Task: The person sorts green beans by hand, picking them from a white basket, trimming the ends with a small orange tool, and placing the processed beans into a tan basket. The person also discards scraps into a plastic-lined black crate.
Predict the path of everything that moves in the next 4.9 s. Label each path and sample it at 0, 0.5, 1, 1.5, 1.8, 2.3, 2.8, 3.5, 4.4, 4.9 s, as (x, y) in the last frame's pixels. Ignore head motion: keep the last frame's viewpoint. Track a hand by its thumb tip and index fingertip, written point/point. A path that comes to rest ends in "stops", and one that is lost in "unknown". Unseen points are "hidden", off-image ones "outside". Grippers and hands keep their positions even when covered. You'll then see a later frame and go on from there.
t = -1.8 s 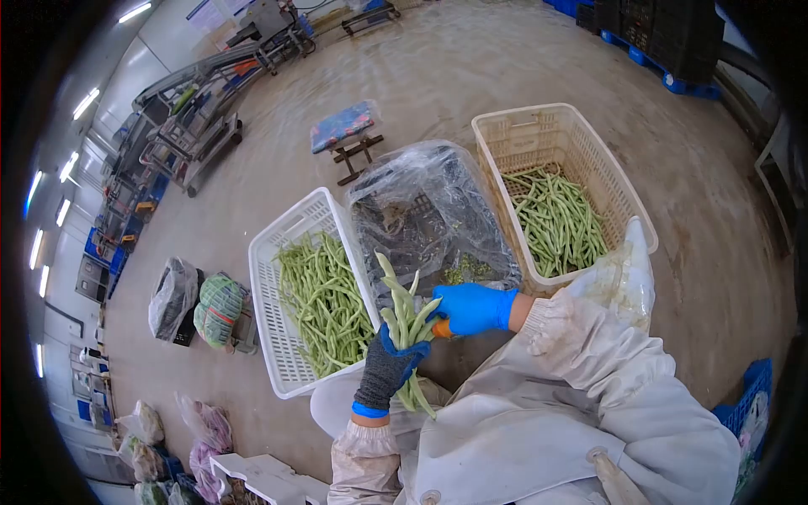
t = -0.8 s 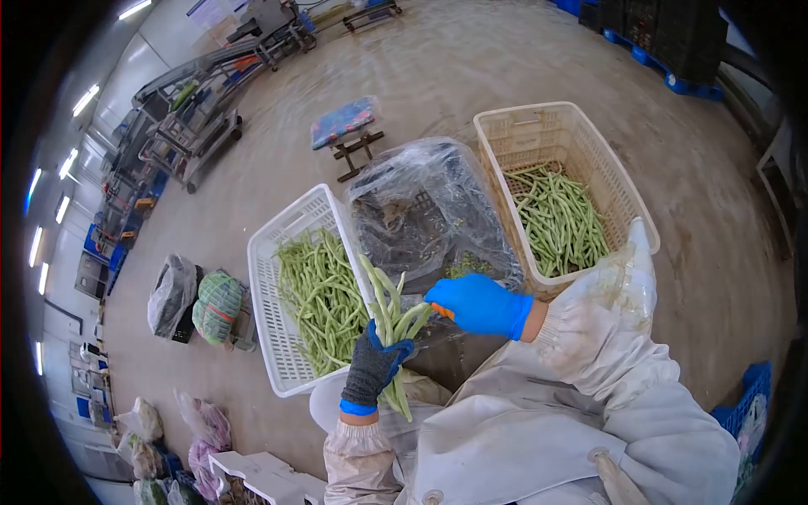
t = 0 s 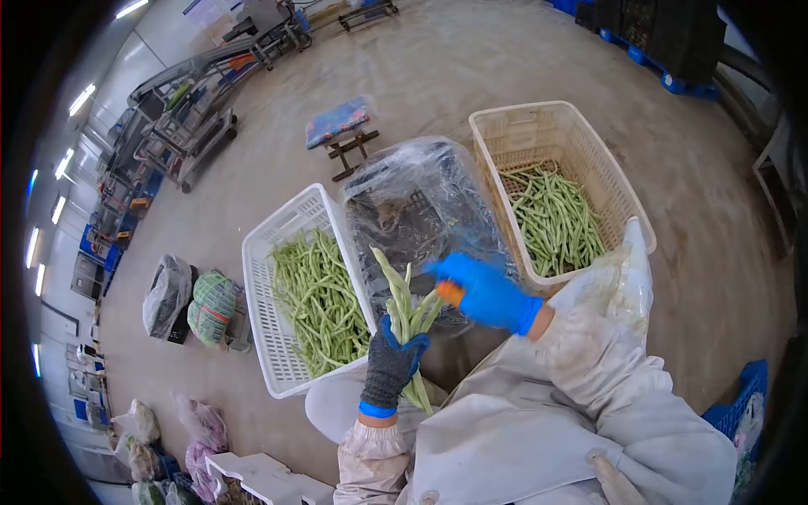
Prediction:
small orange-handled knife: (447, 292) (455, 279) (462, 267) (441, 313) (426, 282) (445, 280) (476, 250) hidden hidden (461, 255)
bunch of green beans: (407, 328) (411, 328) (410, 329) (414, 330) (420, 329) (415, 334) (409, 333) (411, 320) (409, 312) (399, 313)
left hand: (425, 339)/(405, 317) (423, 339)/(404, 322) (426, 340)/(407, 321) (432, 339)/(409, 321) (438, 337)/(418, 320) (434, 348)/(426, 323) (428, 345)/(417, 320) (415, 338)/(398, 314) (408, 328)/(392, 305) (399, 327)/(386, 303)
right hand: (450, 284)/(434, 262) (438, 317)/(427, 312) (466, 261)/(454, 248) (438, 312)/(425, 302) (441, 315)/(433, 309) (444, 279)/(425, 269) (473, 252)/(466, 243) (449, 265)/(441, 260) (461, 244)/(438, 239) (463, 241)/(450, 225)

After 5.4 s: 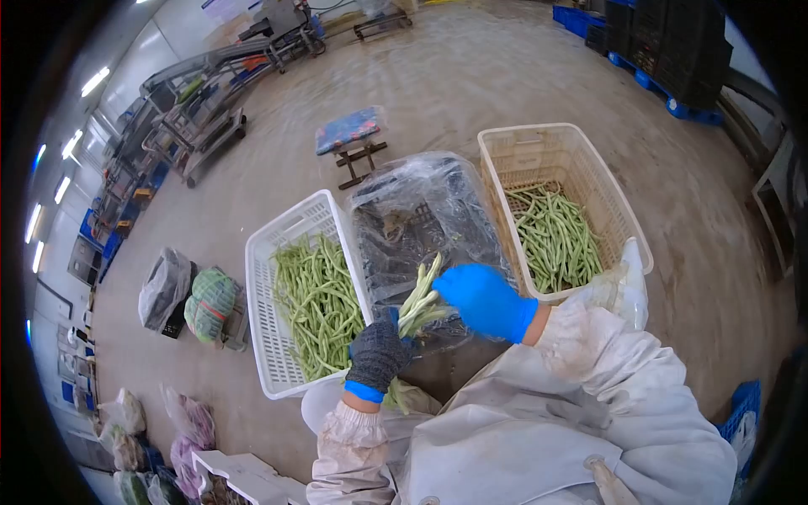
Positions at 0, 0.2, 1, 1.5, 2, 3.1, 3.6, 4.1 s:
small orange-handled knife: (486, 235) (493, 224) (448, 345) (440, 341) (432, 337) (451, 296) (421, 343) (429, 327)
bunch of green beans: (410, 322) (399, 327) (349, 324) (343, 327) (348, 328) (349, 330) (350, 330) (387, 336)
left hand: (408, 338)/(394, 315) (411, 337)/(398, 315) (358, 304)/(361, 306) (356, 307)/(349, 304) (350, 308)/(357, 310) (327, 314)/(332, 305) (328, 316)/(334, 307) (381, 322)/(388, 305)
right hand: (451, 299)/(446, 294) (484, 235)/(481, 219) (446, 345)/(435, 342) (467, 342)/(465, 338) (428, 336)/(420, 327) (454, 285)/(447, 269) (418, 342)/(404, 325) (431, 332)/(427, 327)

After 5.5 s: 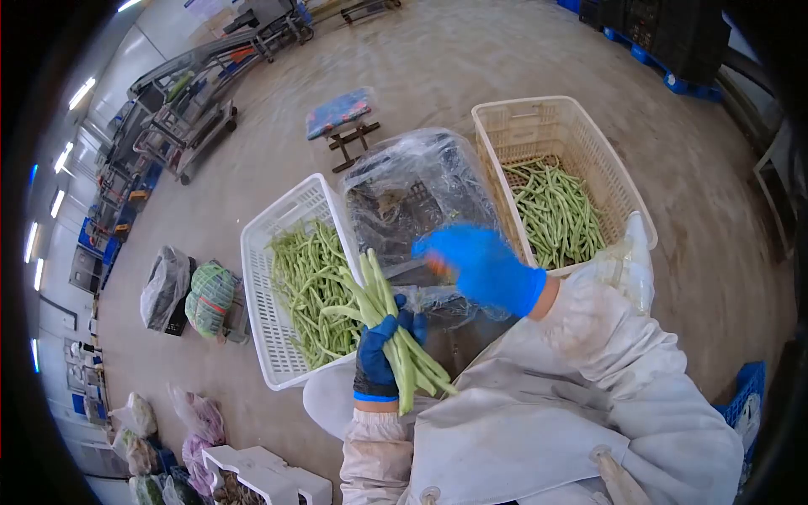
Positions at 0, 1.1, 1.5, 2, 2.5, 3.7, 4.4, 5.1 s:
small orange-handled knife: (438, 265) (434, 335) (445, 330) (460, 323) (447, 304) (424, 316) stops
bunch of green beans: (389, 330) (369, 345) (378, 340) (355, 329) (356, 323) (348, 317) (357, 315) (358, 307)
left hand: (388, 319)/(397, 301) (353, 341)/(349, 309) (360, 330)/(365, 302) (332, 315)/(332, 292) (331, 309)/(336, 292) (327, 307)/(340, 292) (336, 305)/(348, 291) (357, 295)/(355, 282)
right hand: (442, 262)/(426, 253) (430, 336)/(422, 331) (455, 306)/(443, 298) (455, 321)/(442, 314) (446, 307)/(442, 302) (416, 317)/(409, 317) (415, 312)/(403, 297) (413, 312)/(408, 303)

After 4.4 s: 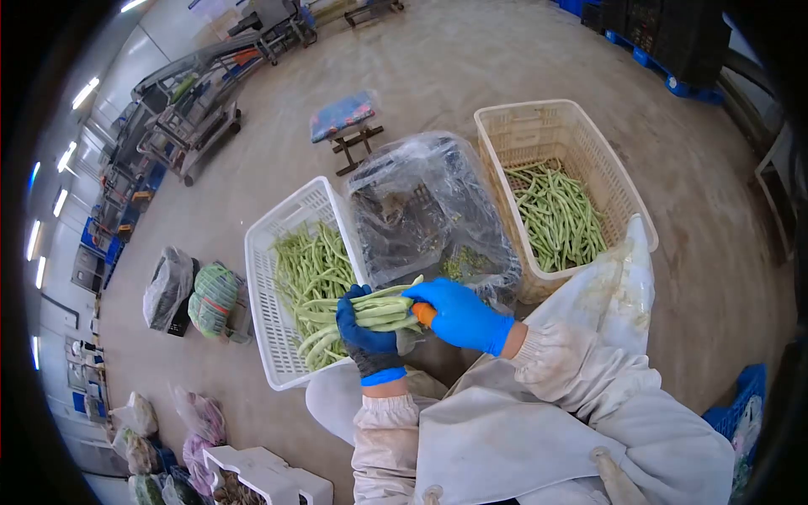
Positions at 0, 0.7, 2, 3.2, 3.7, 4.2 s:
small orange-handled knife: (423, 312) (423, 316) (415, 310) (496, 254) (488, 269) (467, 279)
bunch of green beans: (360, 316) (362, 307) (347, 285) (379, 221) hidden hidden
left hand: (339, 305)/(352, 291) (361, 295)/(358, 282) (311, 287)/(315, 264) (358, 215)/(369, 205) (483, 178)/(466, 177) (311, 333)/(299, 324)
right hand: (417, 312)/(405, 298) (415, 313)/(411, 304) (410, 305)/(408, 297) (494, 248)/(491, 247) (482, 263)/(480, 266) (463, 274)/(465, 262)

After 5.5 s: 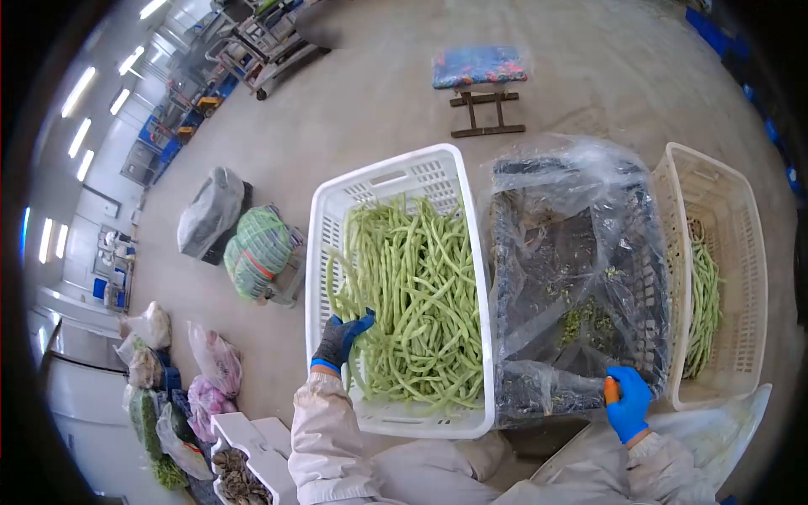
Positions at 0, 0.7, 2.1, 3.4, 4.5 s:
small orange-handled knife: (611, 390) (610, 399) (709, 412) (705, 404) (732, 346)
bunch of green beans: (347, 316) (333, 356) (595, 445) (593, 473) (623, 478)
left hand: (369, 321)/(366, 317) (381, 366)/(384, 350) (591, 478)/(585, 460) (593, 502)/(587, 480) (617, 503)/(612, 487)
right hand: (611, 382)/(613, 373) (605, 399)/(621, 365) (711, 405)/(732, 362) (711, 393)/(722, 366) (734, 344)/(728, 344)

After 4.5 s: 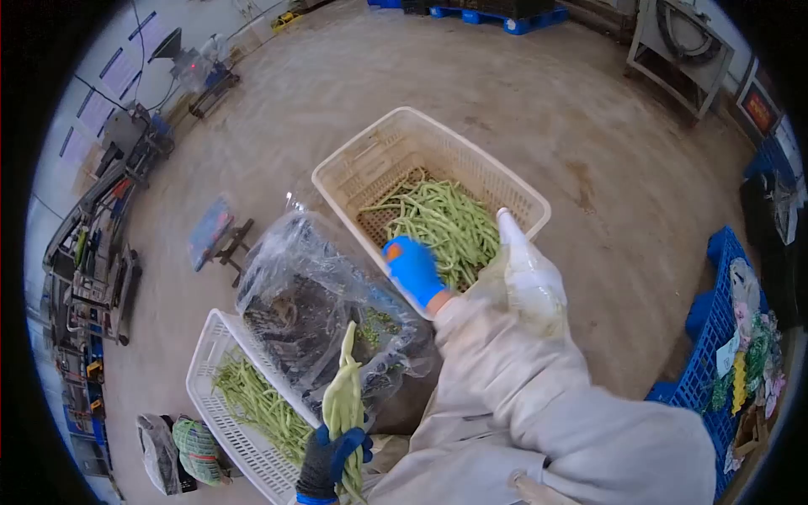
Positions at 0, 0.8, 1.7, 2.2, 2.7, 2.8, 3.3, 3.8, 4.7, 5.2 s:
small orange-handled knife: (393, 252) (352, 359) (326, 357) (333, 364) (336, 344) (337, 341) (344, 370) (343, 373) (348, 397) (366, 406)
bunch of green beans: (345, 410) (326, 417) (332, 413) (327, 409) (330, 408) (335, 405) (331, 416) (326, 418) (319, 425) (331, 428)
left hand: (359, 428)/(360, 420) (344, 431)/(347, 425) (351, 429)/(352, 415) (346, 424)/(343, 414) (349, 421)/(347, 413) (352, 420)/(350, 410) (343, 424)/(352, 409) (337, 428)/(349, 410) (326, 441)/(346, 416) (339, 445)/(357, 422)
right hand: (388, 252)/(388, 256) (353, 365)/(340, 365) (323, 357)/(315, 351) (335, 367)/(327, 363) (337, 361)/(335, 358) (337, 341)/(334, 339) (338, 375)/(315, 368) (346, 372)/(333, 372) (342, 400)/(337, 396) (364, 411)/(355, 409)

